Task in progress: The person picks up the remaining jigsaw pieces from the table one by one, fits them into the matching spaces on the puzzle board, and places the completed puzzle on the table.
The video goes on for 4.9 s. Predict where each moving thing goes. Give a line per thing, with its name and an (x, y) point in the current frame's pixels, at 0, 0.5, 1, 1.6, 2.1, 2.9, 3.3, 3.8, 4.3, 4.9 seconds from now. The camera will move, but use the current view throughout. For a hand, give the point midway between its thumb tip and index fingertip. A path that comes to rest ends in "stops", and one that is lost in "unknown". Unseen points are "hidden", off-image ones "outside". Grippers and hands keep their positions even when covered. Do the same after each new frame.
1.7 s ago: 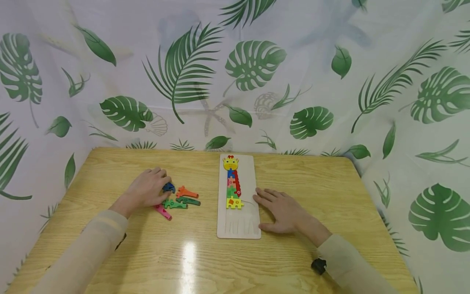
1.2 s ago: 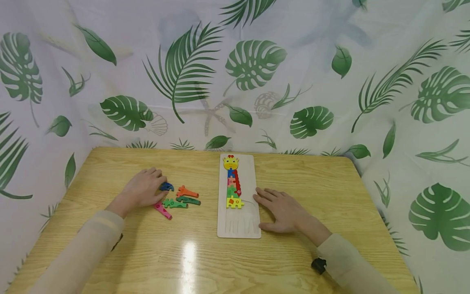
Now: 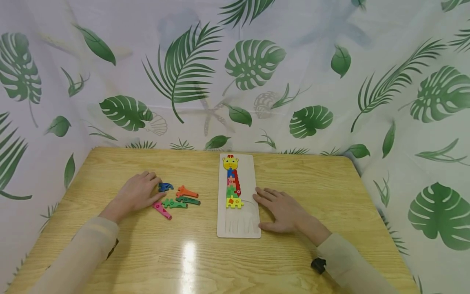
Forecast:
blue jigsaw piece: (166, 187) (166, 187) (170, 186) (178, 188) (190, 190) (204, 192) (211, 194) (221, 196) (230, 197) (235, 202)
left hand: (176, 186) (176, 186) (180, 185) (188, 187) (198, 189) (212, 191) (218, 192) (228, 193) (235, 196) (240, 199)

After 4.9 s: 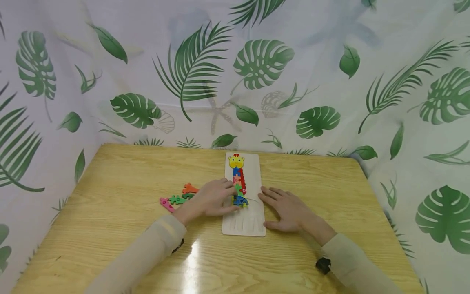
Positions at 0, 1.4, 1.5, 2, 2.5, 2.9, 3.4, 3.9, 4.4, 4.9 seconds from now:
blue jigsaw piece: (240, 200) (251, 204) stops
left hand: (245, 198) (256, 200) (256, 200) (258, 200) (257, 199) stops

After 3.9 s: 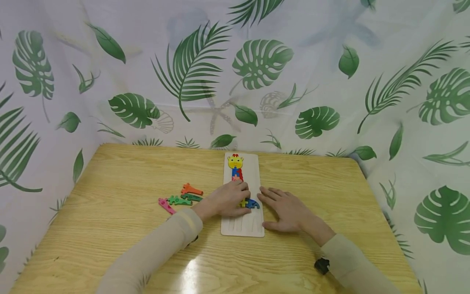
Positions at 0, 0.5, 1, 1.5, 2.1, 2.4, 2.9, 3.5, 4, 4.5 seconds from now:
left hand: (256, 200) (256, 199) (253, 198) (246, 197) (231, 195) (224, 195) (211, 195) (195, 196) (184, 198) (180, 203)

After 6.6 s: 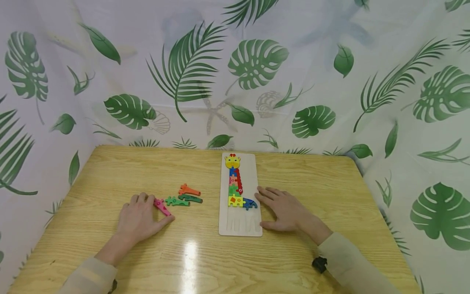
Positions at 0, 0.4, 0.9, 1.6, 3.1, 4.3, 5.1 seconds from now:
pink leg jigsaw piece: (163, 207) (166, 203) (176, 202) (189, 203) (215, 212) (228, 213) (229, 218)
left hand: (176, 202) (180, 198) (188, 198) (201, 198) (226, 205) (238, 208) (239, 211)

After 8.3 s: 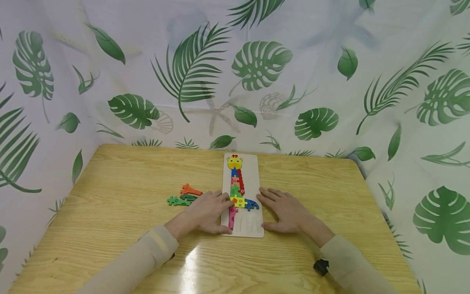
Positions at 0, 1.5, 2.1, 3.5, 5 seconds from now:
left hand: (241, 211) (227, 205) (215, 203) (190, 198) (188, 198)

